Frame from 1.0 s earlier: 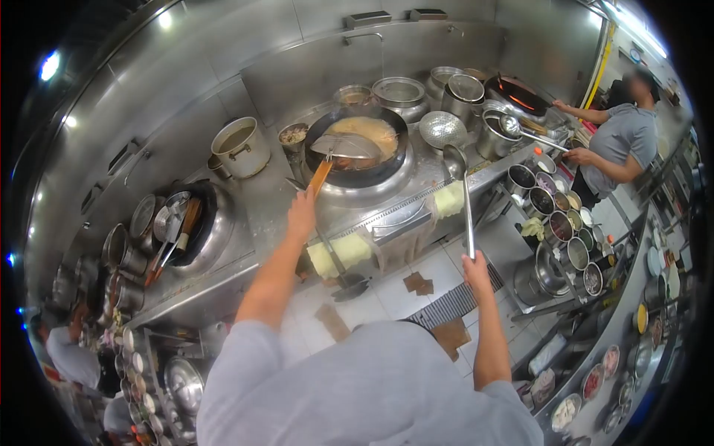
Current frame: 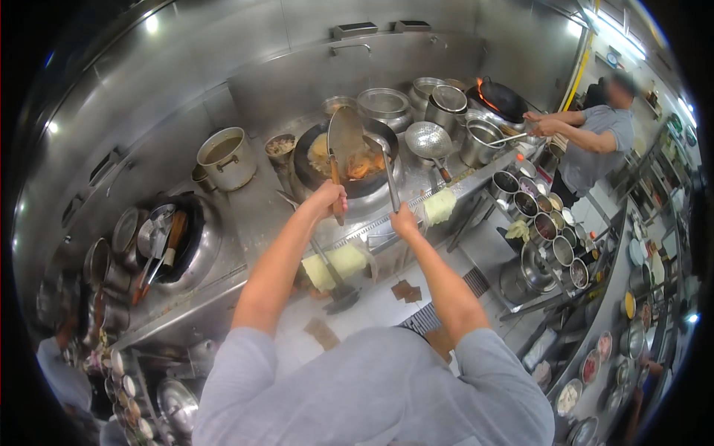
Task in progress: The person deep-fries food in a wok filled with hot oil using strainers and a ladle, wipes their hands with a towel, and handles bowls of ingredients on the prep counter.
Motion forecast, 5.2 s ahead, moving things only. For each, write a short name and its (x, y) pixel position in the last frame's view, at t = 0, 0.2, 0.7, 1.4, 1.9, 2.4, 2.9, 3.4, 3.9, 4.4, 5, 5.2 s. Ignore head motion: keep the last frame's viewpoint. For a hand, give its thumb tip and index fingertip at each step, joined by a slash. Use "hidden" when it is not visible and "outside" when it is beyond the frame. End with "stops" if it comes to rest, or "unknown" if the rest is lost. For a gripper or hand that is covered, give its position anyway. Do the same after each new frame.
wire mesh strainer with wooden handle: (344, 138) (348, 137) (350, 142) (334, 155) (333, 157) (333, 148) (320, 145) (316, 142) (362, 143) (394, 151) (401, 144) (351, 126)
long-handled steel ladle: (385, 163) (390, 160) (409, 163) (375, 151) (373, 139) (346, 150) (335, 154) (333, 151) (483, 156) (646, 311) (632, 348) (639, 326)
bunch of golden-brown fried food pieces: (361, 165) (370, 161) (382, 153) (339, 152) (327, 156) (329, 128) (305, 126) (299, 119) (545, 131) (675, 300) (644, 331) (642, 331)
left hand: (344, 191)/(341, 183) (346, 194)/(341, 185) (354, 187)/(350, 183) (331, 191)/(340, 190) (329, 198)/(339, 198) (326, 194)/(328, 189) (319, 210)/(321, 202) (305, 202)/(312, 194) (333, 193)/(342, 194) (361, 187)/(370, 184) (385, 187)/(391, 189) (349, 187)/(346, 184)
right hand: (391, 211)/(401, 206) (394, 214)/(405, 208) (392, 228)/(403, 222) (385, 222)/(395, 208) (385, 215)/(395, 203) (362, 180)/(360, 183) (356, 187)/(350, 188) (359, 193)/(349, 190) (489, 238)/(478, 223) (625, 339)/(625, 335) (609, 348)/(614, 349) (608, 332)/(615, 329)

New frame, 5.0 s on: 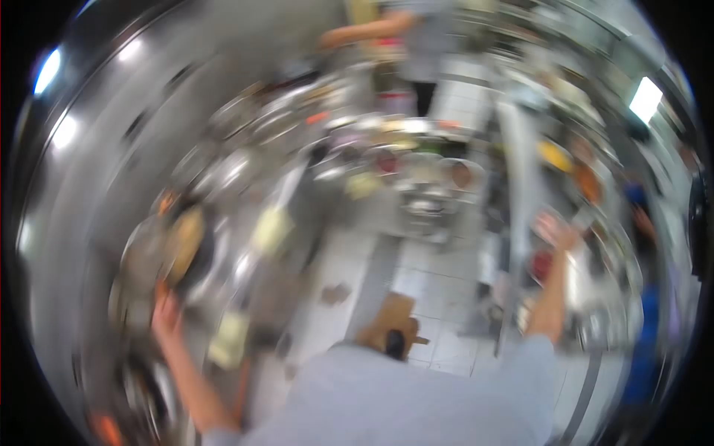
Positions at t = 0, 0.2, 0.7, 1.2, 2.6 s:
wire mesh strainer with wooden handle: (150, 256) (122, 272) (131, 278) (119, 257) (130, 279)
long-handled steel ladle: (587, 201) (576, 177) (263, 187) (169, 236) (135, 247)
bunch of golden-brown fried food pieces: (587, 182) (579, 195) (493, 298) (493, 298) hidden
left hand: (163, 296)/(169, 293) (151, 312)/(151, 309) (158, 331)/(154, 318) (156, 313)/(144, 299) (145, 289)/(146, 289)
right hand: (556, 221)/(565, 216) (539, 210)/(547, 199) (306, 261)/(309, 248) (208, 280)/(209, 264) (166, 270)/(166, 260)

